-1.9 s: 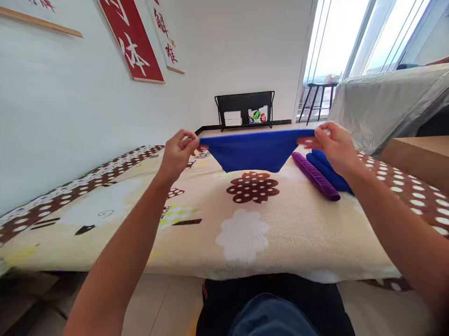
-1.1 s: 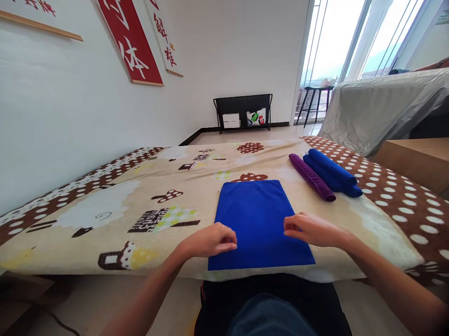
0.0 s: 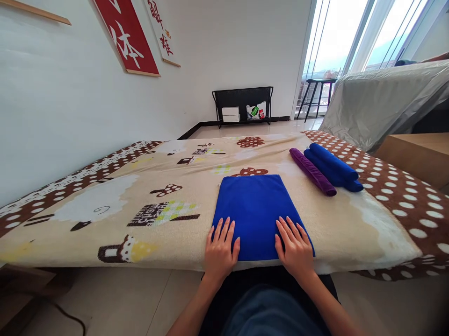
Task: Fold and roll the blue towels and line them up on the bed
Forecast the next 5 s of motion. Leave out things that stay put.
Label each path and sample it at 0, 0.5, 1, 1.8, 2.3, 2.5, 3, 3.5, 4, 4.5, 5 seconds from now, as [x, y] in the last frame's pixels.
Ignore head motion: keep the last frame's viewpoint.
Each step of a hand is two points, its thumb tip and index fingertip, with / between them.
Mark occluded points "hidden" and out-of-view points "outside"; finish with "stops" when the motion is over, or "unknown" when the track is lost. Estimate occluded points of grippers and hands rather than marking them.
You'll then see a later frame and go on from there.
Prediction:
left hand: [236, 240]/[236, 221] [239, 237]/[241, 221] [249, 185]/[246, 178] [254, 201]/[253, 191] [237, 259]/[241, 236] [219, 259]/[230, 244] [213, 249]/[211, 250] [210, 249]/[217, 248] [215, 249]/[217, 247] [227, 262]/[234, 246] [259, 274]/[265, 254]
right hand: [278, 238]/[274, 221] [269, 233]/[267, 217] [254, 187]/[254, 180] [259, 198]/[256, 189] [288, 250]/[279, 234] [300, 257]/[291, 240] [308, 246]/[307, 245] [309, 244]/[304, 239] [305, 246]/[297, 238] [286, 263]/[281, 249] [274, 265]/[271, 245]

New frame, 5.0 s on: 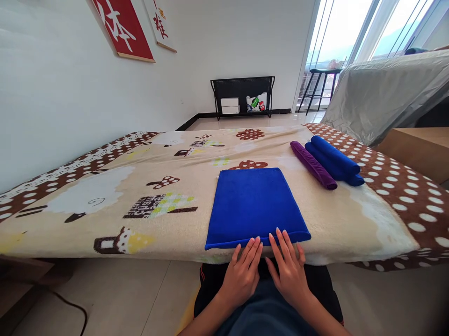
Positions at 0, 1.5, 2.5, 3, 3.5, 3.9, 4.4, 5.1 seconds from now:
left hand: [257, 266]/[264, 246] [211, 233]/[210, 235] [223, 238]/[230, 229] [237, 239]/[243, 223] [210, 238]/[218, 228] [208, 232]/[213, 226] [206, 240]/[211, 237] [232, 236]/[238, 224]
right hand: [272, 257]/[270, 238] [302, 228]/[303, 227] [293, 232]/[286, 219] [281, 233]/[275, 218] [303, 231]/[298, 221] [304, 228]/[300, 221] [307, 232]/[303, 231] [282, 233]/[275, 221]

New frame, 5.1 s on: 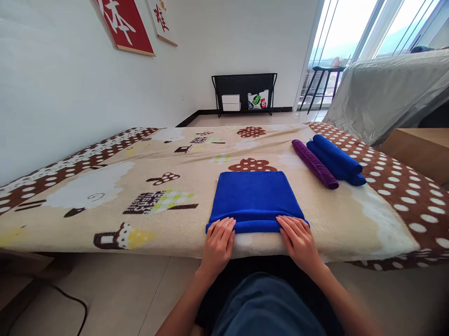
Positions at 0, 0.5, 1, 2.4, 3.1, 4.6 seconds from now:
left hand: [232, 233]/[238, 222] [253, 231]/[256, 218] [221, 226]/[226, 213] [210, 230]/[214, 219] [207, 226]/[210, 223] [246, 223]/[245, 211]
right hand: [283, 231]/[276, 219] [263, 230]/[259, 216] [287, 224]/[283, 214] [301, 225]/[297, 217] [302, 221]/[301, 217] [270, 221]/[270, 209]

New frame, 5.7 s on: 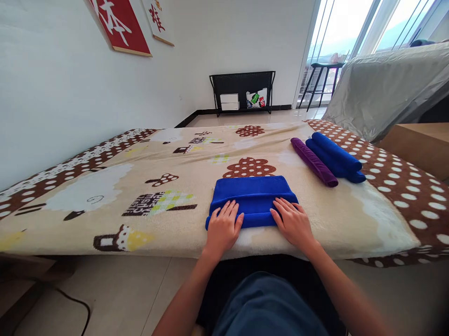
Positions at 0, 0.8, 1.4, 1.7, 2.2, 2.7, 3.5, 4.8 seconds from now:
left hand: [242, 216]/[241, 205] [208, 235]/[216, 222] [205, 226]/[210, 217] [208, 225]/[214, 217] [244, 223]/[244, 211] [246, 221]/[247, 211] [237, 213]/[236, 206] [220, 214]/[224, 205]
right hand: [273, 212]/[272, 203] [301, 229]/[295, 215] [302, 220]/[297, 219] [300, 218]/[294, 214] [268, 222]/[267, 209] [268, 217]/[265, 210] [268, 208]/[268, 204] [292, 203]/[287, 193]

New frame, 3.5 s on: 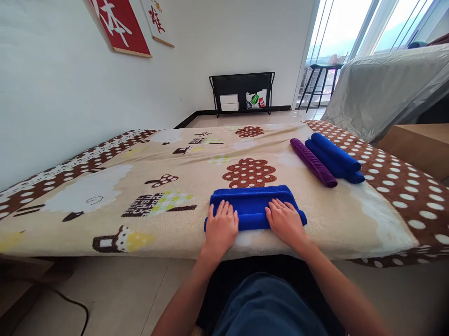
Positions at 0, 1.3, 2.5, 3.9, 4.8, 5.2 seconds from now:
left hand: [237, 213]/[236, 206] [220, 215]/[224, 205] [228, 219]/[236, 208] [209, 225]/[219, 212] [205, 220]/[211, 209] [251, 221]/[257, 205]
right hand: [268, 208]/[268, 204] [292, 204]/[287, 194] [286, 216]/[275, 204] [296, 218]/[289, 207] [296, 213]/[291, 203] [261, 222]/[252, 206]

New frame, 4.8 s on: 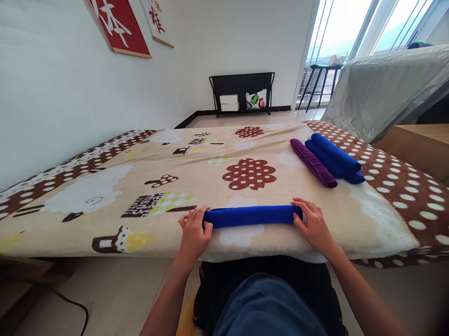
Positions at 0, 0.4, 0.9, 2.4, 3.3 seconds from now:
blue towel: [253, 216] [252, 208] [251, 207] [280, 185] [291, 121]
left hand: [205, 221]/[211, 209] [251, 221]/[257, 206] [225, 219]/[227, 204] [278, 245]/[270, 233] [276, 232]/[266, 198]
right hand: [296, 214]/[291, 204] [261, 222]/[252, 207] [279, 215]/[274, 199] [270, 167]/[283, 155] [293, 91]/[301, 83]

